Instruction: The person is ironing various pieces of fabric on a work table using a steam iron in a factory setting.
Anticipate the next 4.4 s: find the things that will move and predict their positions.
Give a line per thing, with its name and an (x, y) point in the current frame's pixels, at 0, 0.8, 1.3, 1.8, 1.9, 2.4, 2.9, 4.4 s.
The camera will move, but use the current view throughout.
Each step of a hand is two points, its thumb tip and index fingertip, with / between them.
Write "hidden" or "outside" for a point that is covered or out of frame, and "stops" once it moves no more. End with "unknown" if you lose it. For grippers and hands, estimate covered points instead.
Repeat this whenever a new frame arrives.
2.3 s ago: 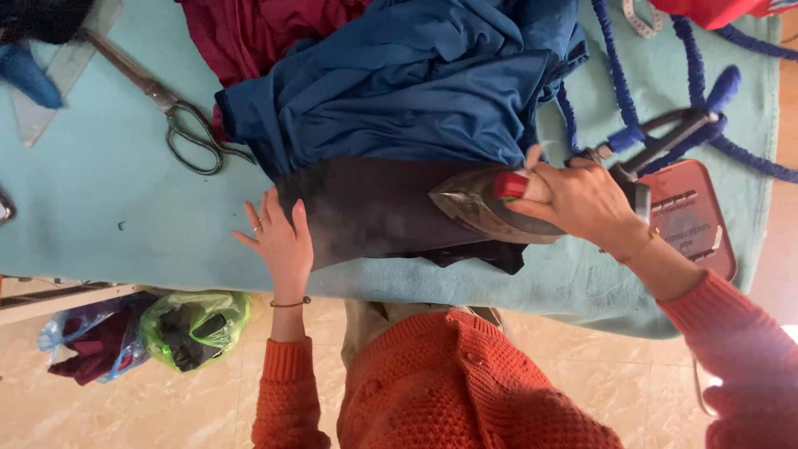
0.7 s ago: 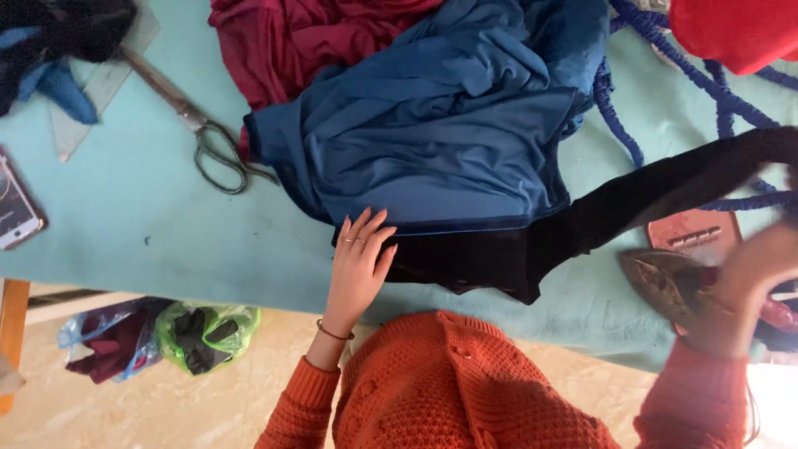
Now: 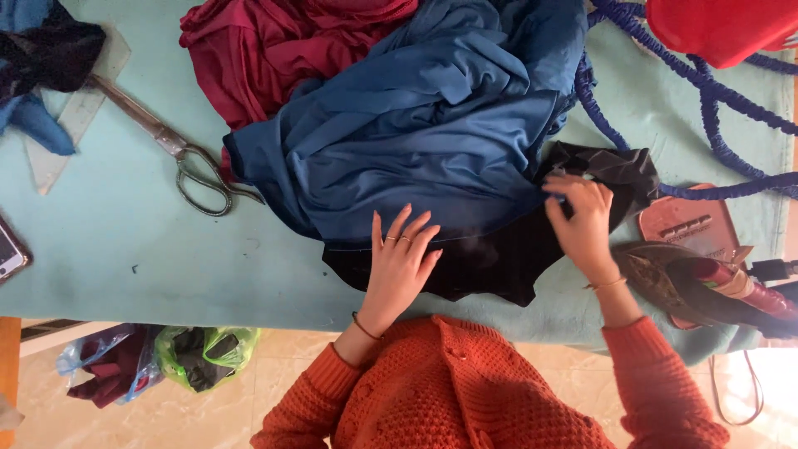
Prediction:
blue velvet garment: (418, 150) (383, 130) (375, 94) (415, 80) (412, 114) (419, 138) (423, 156) (422, 149)
left hand: (443, 246)/(440, 226) (282, 178)/(279, 152) (187, 86)/(185, 59) (257, 126)/(275, 113) (302, 180)/(316, 171) (322, 224)/(337, 210) (340, 253)/(355, 232) (450, 246)/(456, 205)
right hand: (548, 196)/(544, 186) (458, 184)/(451, 165) (574, 64)/(580, 58) (707, 74)/(685, 42) (645, 149)/(635, 102) (594, 198)/(588, 189) (568, 224)/(563, 204) (480, 266)/(478, 215)

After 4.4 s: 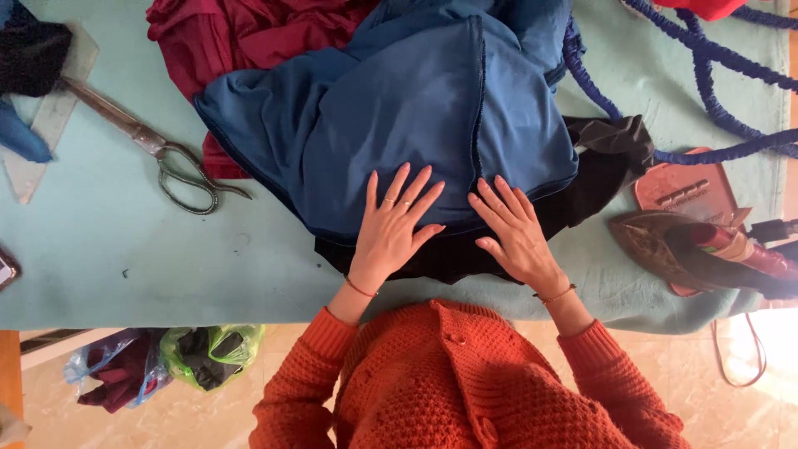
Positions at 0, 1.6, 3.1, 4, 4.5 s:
dark grey pressing cloth: (611, 156) hidden (429, 293) (408, 229) (385, 226)
left hand: (442, 227)/(445, 185) (466, 286)/(446, 239) (319, 307)/(319, 316) (494, 248)/(489, 202) (488, 232)/(473, 191)

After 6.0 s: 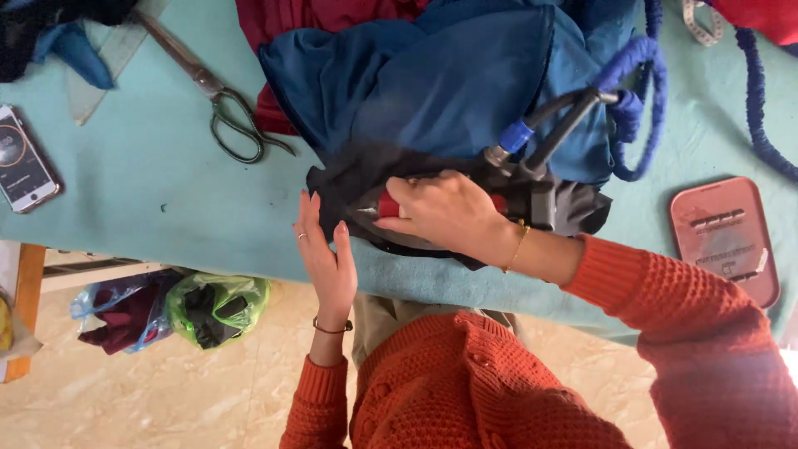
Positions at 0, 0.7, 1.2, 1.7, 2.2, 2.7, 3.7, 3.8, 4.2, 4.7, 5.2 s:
steam iron with red handle: (449, 210) (542, 214) (582, 222) (701, 274) (735, 274) (793, 224) stops
blue velvet garment: (449, 87) (449, 87) (449, 87) (449, 87) (449, 87) (449, 87) (449, 87) (449, 87) (469, 101) (467, 97) (480, 55)
dark grey pressing cloth: (387, 172) (387, 172) (387, 172) (387, 172) (466, 200) (547, 218) (704, 145) stops
left hand: (339, 224)/(316, 196) (331, 235)/(309, 213) (374, 226)/(361, 204) (339, 192)/(325, 169) (327, 184)/(322, 178) (557, 329)/(569, 314) (514, 231)/(519, 203) (535, 226)/(541, 195) (528, 218)/(530, 189) (534, 203)/(527, 170) (393, 33)/(390, 21)
right hand: (382, 225)/(413, 199) (502, 214)/(536, 192) (542, 211)/(577, 198) (709, 237)/(690, 240) (745, 234)/(750, 231) (526, 273)/(500, 257) (570, 199)/(575, 184) (580, 186)/(582, 182) (563, 220)/(565, 189) (582, 150)/(579, 139) (565, 120)/(561, 95)

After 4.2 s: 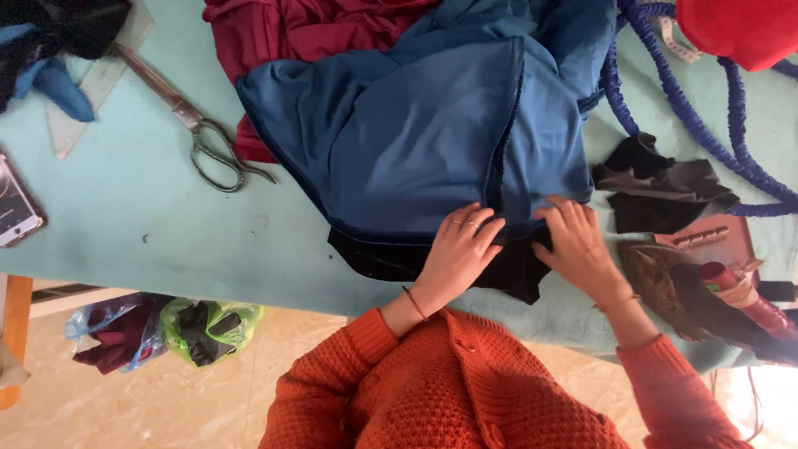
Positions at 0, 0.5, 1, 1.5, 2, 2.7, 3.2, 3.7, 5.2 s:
blue velvet garment: (436, 137) (432, 135) (440, 98) (413, 52) (428, 55) (450, 128) (448, 142) (446, 134) (446, 134)
dark grey pressing cloth: (661, 190) (661, 190) (661, 190) (661, 190) (661, 190) (661, 190) (661, 190) (671, 184) (390, 333)
left hand: (503, 247)/(503, 220) (508, 233)/(498, 201) (342, 92)/(341, 78) outside (253, 26)/(261, 7) (337, 210)/(360, 201) (341, 234)/(361, 215) (412, 261)/(396, 218) (322, 270)/(324, 239)
right hand: (540, 246)/(540, 217) (552, 181)/(547, 171) (535, 151)/(528, 128) (653, 15)/(619, 19) unknown

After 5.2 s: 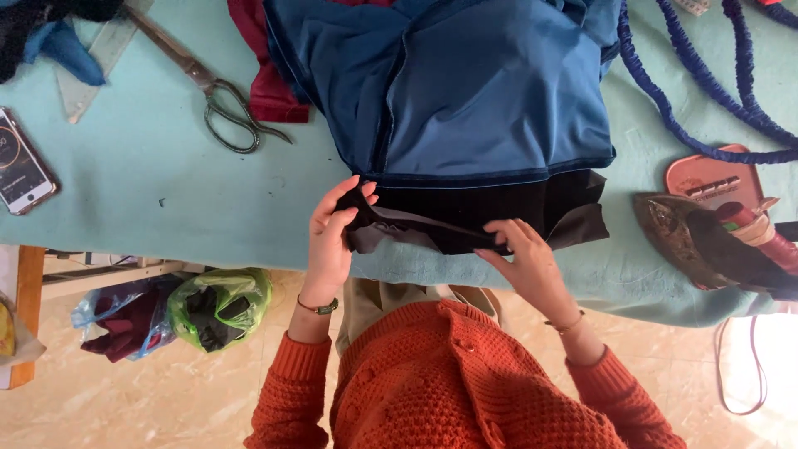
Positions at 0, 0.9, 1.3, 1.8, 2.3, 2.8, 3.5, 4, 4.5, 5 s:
steam iron with red handle: (721, 243) (721, 243) (721, 243) (721, 243) (721, 243) (721, 243) (721, 243) (721, 243) (727, 236) (506, 204)
dark grey pressing cloth: (449, 232) (515, 268) (473, 255) (465, 305) (507, 262) (505, 234) (488, 172) (500, 166) (400, 179) (400, 179)
left hand: (355, 212)/(356, 181) (417, 245)/(413, 241) (385, 203)/(414, 198) (451, 276)/(468, 271) (403, 255)/(399, 253) (411, 247)/(403, 240) (359, 172)/(352, 166) (468, 220)/(464, 173) (380, 204)/(359, 169) (363, 211)/(346, 182)
right hand: (477, 255)/(485, 230) (567, 285)/(567, 284) (492, 317)/(492, 314) (469, 289)/(465, 282) (579, 297)/(582, 287) (574, 273)/(583, 269) (576, 151)/(581, 142) (498, 221)/(505, 172) (701, 228)/(724, 218) (454, 210)/(487, 181)

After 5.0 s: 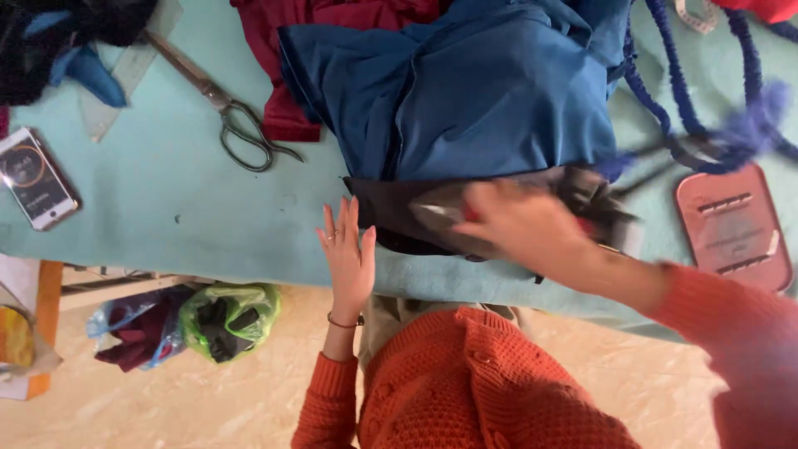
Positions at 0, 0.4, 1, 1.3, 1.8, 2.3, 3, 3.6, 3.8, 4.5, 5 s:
steam iron with red handle: (511, 222) (497, 213) (525, 209) (475, 201) (590, 211) (745, 267) (744, 245) stops
dark grey pressing cloth: (399, 210) (399, 210) (399, 210) (399, 210) (399, 210) (399, 210) (498, 203) (670, 151) (717, 137) (685, 139) (685, 139)
left hand: (370, 228)/(353, 199) (355, 238)/(342, 212) (350, 230)/(338, 206) (351, 227)/(340, 204) (381, 213)/(355, 190) (367, 195)/(343, 181) (362, 186)/(359, 190) (438, 209)/(439, 184) (432, 208)/(435, 183) (419, 197)/(420, 179) (468, 201)/(458, 169)
right hand: (459, 228)/(492, 200) (437, 222)/(460, 189) (469, 223)/(497, 190) (395, 219)/(425, 187) (546, 213)/(570, 181) (742, 238)/(743, 244) (550, 216)/(554, 190) unknown

